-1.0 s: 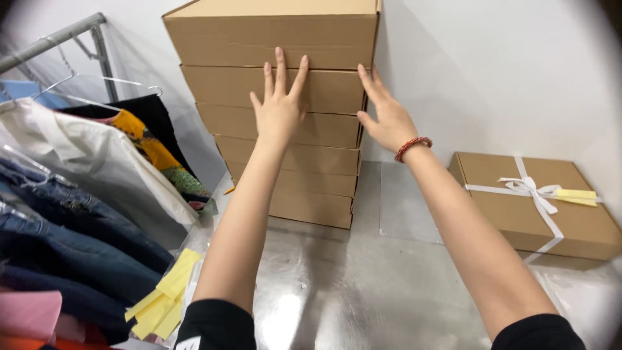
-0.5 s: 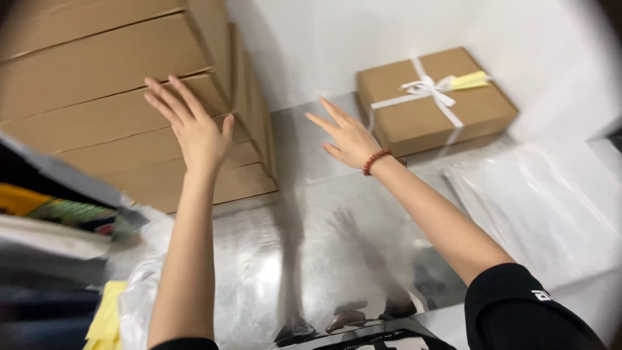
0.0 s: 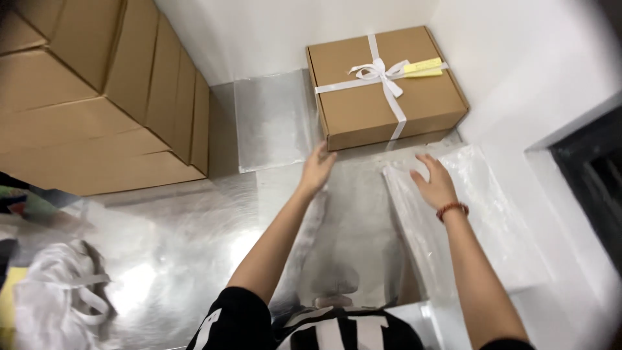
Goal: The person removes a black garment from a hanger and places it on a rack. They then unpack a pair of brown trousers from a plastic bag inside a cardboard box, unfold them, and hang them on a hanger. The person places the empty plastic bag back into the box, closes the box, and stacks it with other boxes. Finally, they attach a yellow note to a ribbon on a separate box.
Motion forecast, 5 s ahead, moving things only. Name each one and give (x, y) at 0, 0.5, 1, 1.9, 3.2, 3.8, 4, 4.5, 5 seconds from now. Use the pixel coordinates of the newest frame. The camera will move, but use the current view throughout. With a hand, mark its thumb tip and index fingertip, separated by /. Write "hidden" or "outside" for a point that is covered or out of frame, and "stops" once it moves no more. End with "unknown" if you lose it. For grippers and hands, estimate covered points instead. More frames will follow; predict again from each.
cardboard box tied with white ribbon: (385, 86) (395, 81) (403, 78) (276, 254) (246, 276) stops
yellow handwritten note: (423, 68) (423, 68) (423, 68) (423, 68) (335, 223) (320, 244) (320, 242) (324, 251) (332, 250)
left hand: (336, 153)/(325, 142) (337, 130)/(340, 152) (347, 112)/(330, 135) (191, 333)/(203, 323) (252, 311)/(255, 287) (249, 323)/(245, 290) (242, 322)/(236, 296) (232, 330)/(238, 343) (236, 331)/(238, 332)
right hand: (410, 169)/(414, 155) (417, 187)/(426, 174) (420, 185)/(429, 175) (355, 234)/(354, 213) (301, 292)/(299, 291) (284, 309)/(281, 308) (280, 305)/(275, 298) (288, 295)/(279, 284) (296, 302)/(287, 290)

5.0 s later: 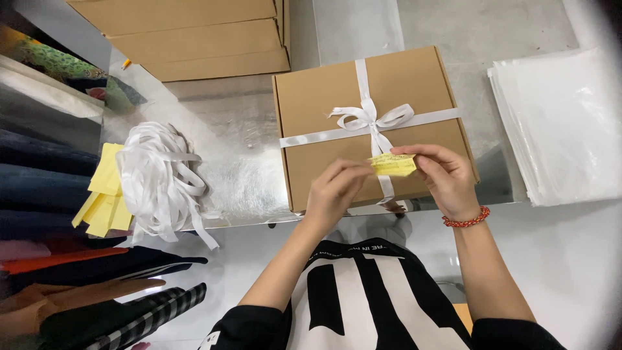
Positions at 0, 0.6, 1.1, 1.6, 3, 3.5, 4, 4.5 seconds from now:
yellow handwritten note: (393, 164) (393, 162) (383, 162) (382, 162) (385, 157) (378, 159) (383, 162) (370, 152)
left hand: (363, 175)/(372, 171) (379, 177)/(380, 159) (363, 164)/(370, 148) (373, 183)/(379, 153) (367, 174)/(362, 188) (358, 173)/(369, 190) (355, 177)/(354, 197) (327, 157)/(339, 165)
right hand: (419, 157)/(408, 148) (400, 159)/(400, 156) (395, 159)/(396, 152) (394, 169)/(390, 157) (386, 158)/(385, 156) (379, 157)/(382, 151) (358, 163)/(348, 166) (343, 156)/(333, 155)

